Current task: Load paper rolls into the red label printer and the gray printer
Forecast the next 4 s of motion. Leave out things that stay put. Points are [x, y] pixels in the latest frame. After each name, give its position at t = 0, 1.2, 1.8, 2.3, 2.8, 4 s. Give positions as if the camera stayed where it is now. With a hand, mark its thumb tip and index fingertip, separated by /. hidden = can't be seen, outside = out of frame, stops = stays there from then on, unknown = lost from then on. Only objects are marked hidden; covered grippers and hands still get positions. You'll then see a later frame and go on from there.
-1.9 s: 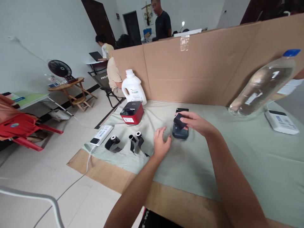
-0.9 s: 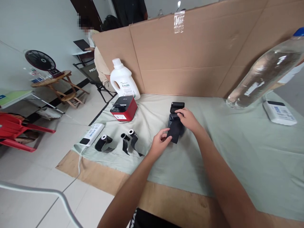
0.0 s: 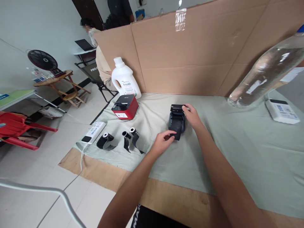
gray portable printer: [177, 118] [208, 124] [254, 126] [255, 129] stops
red label printer: [125, 107] [125, 107] [125, 107] [125, 107] [126, 106] [178, 124]
left hand: [174, 137]/[176, 134] [183, 155]/[188, 145] [185, 158]/[188, 146] [111, 111]/[111, 105] [117, 107]/[118, 104] [166, 129]/[165, 122]
right hand: [183, 106]/[181, 105] [204, 129]/[214, 118] [246, 128]/[268, 119] [160, 119]/[160, 110] [125, 115]/[133, 101] [180, 138]/[193, 120]

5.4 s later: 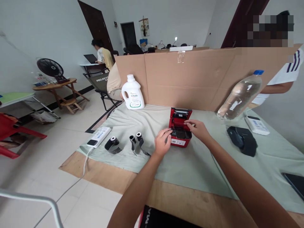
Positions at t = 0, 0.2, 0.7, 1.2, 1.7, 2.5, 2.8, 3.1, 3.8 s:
thin black paper roll: [133, 139] [133, 139] [133, 139] [133, 139] [133, 139] [133, 139] [131, 138] [143, 125] [181, 126]
black paper roll with white core: [180, 131] [180, 129] [179, 125] [124, 123] [125, 135] stops
left hand: [169, 135]/[174, 131] [169, 135]/[173, 131] [170, 135]/[173, 131] [173, 136]/[174, 131] [172, 134]/[174, 130] [172, 134]/[174, 130] [171, 134]/[174, 130] [171, 135]/[173, 131] [175, 140]/[178, 134]
right hand: [188, 123]/[183, 123] [181, 124]/[176, 125] [181, 126]/[178, 123] [126, 124]/[121, 122] [127, 131]/[123, 125] [134, 137]/[136, 132] [128, 139]/[131, 139] [144, 126]/[146, 123] [180, 128]/[180, 129]

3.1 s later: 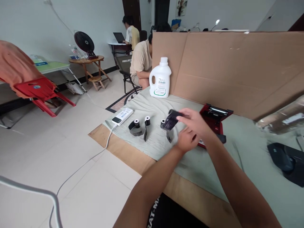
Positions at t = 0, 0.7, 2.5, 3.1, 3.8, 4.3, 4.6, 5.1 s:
red label printer: [214, 127] [213, 129] [208, 132] stops
thin black paper roll: [174, 116] [209, 127] hidden hidden hidden hidden hidden hidden
black paper roll with white core: [163, 124] [163, 124] [163, 124] [163, 124] [163, 124] [165, 123] [164, 125] [156, 131]
left hand: [200, 134]/[201, 130] [205, 140]/[209, 136] [200, 124]/[198, 113] [203, 125]/[201, 117] [190, 120]/[190, 116] [164, 124]/[170, 120] [161, 125]/[169, 120] [153, 132]/[161, 127]
right hand: [177, 117]/[177, 114] [209, 129]/[208, 130] unknown

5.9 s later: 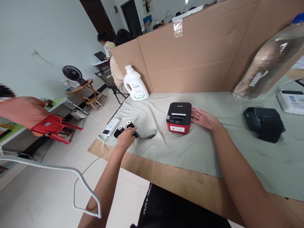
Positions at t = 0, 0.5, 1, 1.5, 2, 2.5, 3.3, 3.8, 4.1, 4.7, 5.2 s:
gray portable printer: [262, 122] [262, 122] [262, 122] [262, 122] [262, 122] [262, 122] [262, 122] [262, 122] [262, 123] [190, 119] [183, 126]
red label printer: [179, 118] [179, 118] [179, 118] [179, 118] [179, 118] [169, 114] [136, 105] stops
left hand: [134, 136]/[137, 129] [134, 136]/[137, 132] [127, 135]/[136, 129] [134, 133]/[132, 131] [144, 123]/[142, 120] [160, 114]/[164, 113] [128, 105]/[130, 105] [131, 108]/[130, 103] [177, 159]/[181, 147] [178, 161]/[180, 148] [168, 132]/[171, 128]
right hand: [196, 110]/[192, 109] [196, 110]/[192, 108] [195, 111]/[192, 109] [195, 111]/[193, 109] [195, 111]/[192, 109] [170, 124]/[174, 109] [135, 111]/[142, 102] [164, 112]/[168, 102] [250, 120]/[275, 109] [183, 127]/[201, 115] [187, 122]/[195, 114]

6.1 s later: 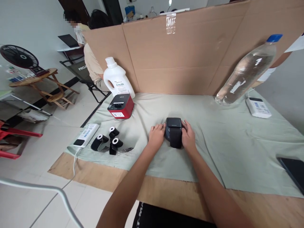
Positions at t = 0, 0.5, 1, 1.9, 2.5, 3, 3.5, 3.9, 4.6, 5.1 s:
gray portable printer: [174, 131] [174, 130] [174, 127] [173, 123] [172, 126] [172, 126] [173, 127] [174, 127] [174, 124] [174, 124]
black paper roll with white core: hidden [175, 129] [176, 125] [125, 124] [124, 127] stops
black paper roll with white core: [101, 140] [101, 140] [101, 140] [101, 140] [101, 140] [99, 142] [155, 122] [169, 122] [174, 123] [174, 124]
left hand: [162, 132]/[166, 125] [166, 129]/[167, 123] [168, 130]/[167, 123] stops
right hand: [182, 128]/[183, 119] [185, 130]/[184, 122] [177, 123]/[175, 122] [122, 124]/[124, 122] [91, 141]/[100, 139] [100, 143]/[96, 145] [158, 123]/[152, 117] [172, 117]/[170, 118] [179, 122]/[174, 119] [176, 117]/[178, 112]

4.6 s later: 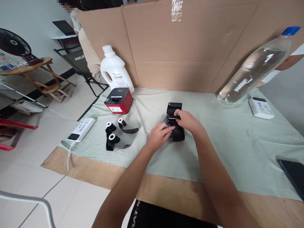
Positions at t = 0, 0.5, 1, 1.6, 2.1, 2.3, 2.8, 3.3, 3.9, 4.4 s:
gray portable printer: [174, 122] [175, 122] [175, 127] [175, 128] [174, 126] [178, 121] [244, 123] [244, 124] [248, 126] [240, 126]
left hand: [171, 131]/[175, 128] [171, 132]/[177, 127] [167, 134]/[176, 133] [167, 135]/[175, 133] [168, 136]/[176, 132] [171, 137]/[177, 129] [175, 140]/[177, 130] [175, 140]/[177, 130] [174, 139]/[176, 132] [101, 100]/[102, 99]
right hand: [179, 120]/[174, 117] [177, 115]/[179, 109] [177, 120]/[176, 113] [175, 122]/[175, 115] [164, 125]/[174, 113] [169, 122]/[178, 109] [233, 118]/[246, 109] [248, 122]/[241, 119] [231, 126]/[235, 117] [133, 109]/[135, 101]

